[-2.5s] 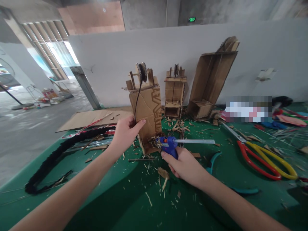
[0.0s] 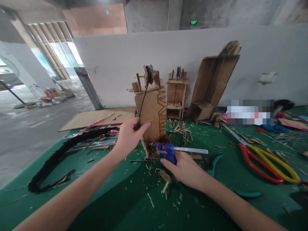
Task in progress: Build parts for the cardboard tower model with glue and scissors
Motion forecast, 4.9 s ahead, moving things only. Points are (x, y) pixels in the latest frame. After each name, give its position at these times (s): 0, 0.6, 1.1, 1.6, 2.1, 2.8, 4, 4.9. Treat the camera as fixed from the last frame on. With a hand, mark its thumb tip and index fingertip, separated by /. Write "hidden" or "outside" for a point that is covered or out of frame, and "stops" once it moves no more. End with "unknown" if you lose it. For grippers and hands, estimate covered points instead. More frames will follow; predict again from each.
blue hot glue gun: (167, 151) (170, 150) (171, 149) (169, 161) (165, 161) (165, 157) (165, 160) (164, 160)
right hand: (163, 158)/(162, 160) (164, 155)/(165, 160) (164, 154)/(163, 158) (178, 167)/(176, 160) (182, 165)/(178, 164) (183, 162)/(178, 163) (181, 165)/(178, 165) (175, 166)/(172, 161)

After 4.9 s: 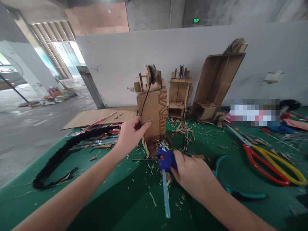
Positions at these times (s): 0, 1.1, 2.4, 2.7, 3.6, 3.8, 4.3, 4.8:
blue hot glue gun: (166, 159) (177, 148) (194, 146) (194, 143) (205, 143) stops
left hand: (150, 123)/(150, 122) (152, 126)/(151, 124) (149, 149)/(145, 124) (148, 148)/(145, 124) (150, 147)/(148, 124) (150, 148)/(147, 124) (152, 146)/(151, 125) (149, 138)/(148, 119)
right hand: (177, 166)/(174, 160) (172, 155)/(170, 156) (202, 150)/(199, 143) (204, 146)/(200, 139) (170, 151)/(172, 143) (169, 150)/(172, 151) (170, 146)/(169, 137) (167, 140)/(164, 125)

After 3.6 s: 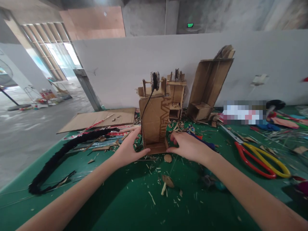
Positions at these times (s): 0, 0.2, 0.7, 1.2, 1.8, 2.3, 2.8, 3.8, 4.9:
cardboard tower with pulley and printed lettering: (154, 117) (155, 118) (154, 118) (148, 112) (148, 112) (152, 122) (148, 124) (149, 125) (152, 125)
left hand: (148, 148)/(145, 125) (148, 149)/(145, 126) (150, 147)/(149, 127) (147, 139)/(146, 120) (145, 130)/(144, 116) (149, 116)/(148, 118) (147, 119)/(149, 120) (154, 121)/(150, 124) (152, 126)/(161, 125)
right hand: (167, 150)/(169, 143) (166, 150)/(170, 151) (167, 146)/(166, 137) (165, 140)/(161, 126) (163, 131)/(162, 124) (169, 117)/(170, 111) (162, 125)/(159, 122) (173, 127)/(156, 125) (177, 124)/(164, 115)

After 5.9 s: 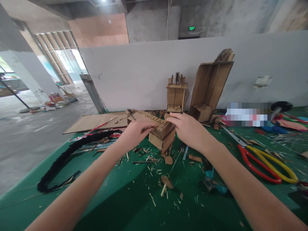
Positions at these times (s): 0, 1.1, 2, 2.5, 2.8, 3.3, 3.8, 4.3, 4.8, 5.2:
cardboard tower with pulley and printed lettering: (153, 127) (153, 126) (144, 144) (138, 156) (147, 161) stops
left hand: (153, 128)/(159, 127) (137, 132)/(143, 109) unknown
right hand: (179, 125)/(166, 120) (181, 126)/(165, 118) (186, 112)/(178, 99) (169, 125)/(166, 118) (168, 124)/(164, 117) (166, 124)/(162, 118) stops

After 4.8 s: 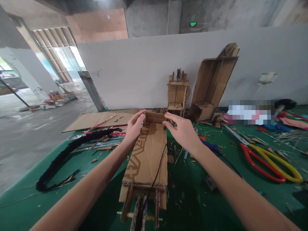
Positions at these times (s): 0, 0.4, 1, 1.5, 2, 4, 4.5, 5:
cardboard tower with pulley and printed lettering: (148, 159) (148, 159) (148, 159) (148, 160) (148, 160) (146, 161) (152, 164) (144, 153)
left hand: (145, 114)/(146, 111) (144, 114)/(146, 111) (145, 113)/(148, 111) (147, 113)/(150, 112) (147, 114)/(150, 111) (151, 125)/(150, 117) (152, 147)/(147, 146) (150, 141)/(151, 128)
right hand: (165, 122)/(163, 115) (166, 123)/(162, 116) (166, 123)/(163, 116) (166, 124)/(163, 115) (166, 123)/(163, 115) (193, 133)/(185, 120) (183, 110)/(182, 121) (184, 111)/(178, 105)

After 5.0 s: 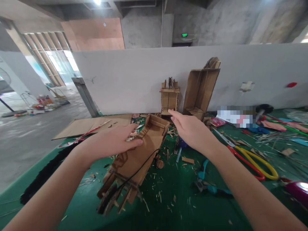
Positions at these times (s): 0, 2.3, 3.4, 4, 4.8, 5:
cardboard tower with pulley and printed lettering: (137, 159) hidden (141, 147) (136, 149) stops
right hand: (174, 118)/(169, 111) (168, 123)/(163, 127) (164, 131)/(155, 121) stops

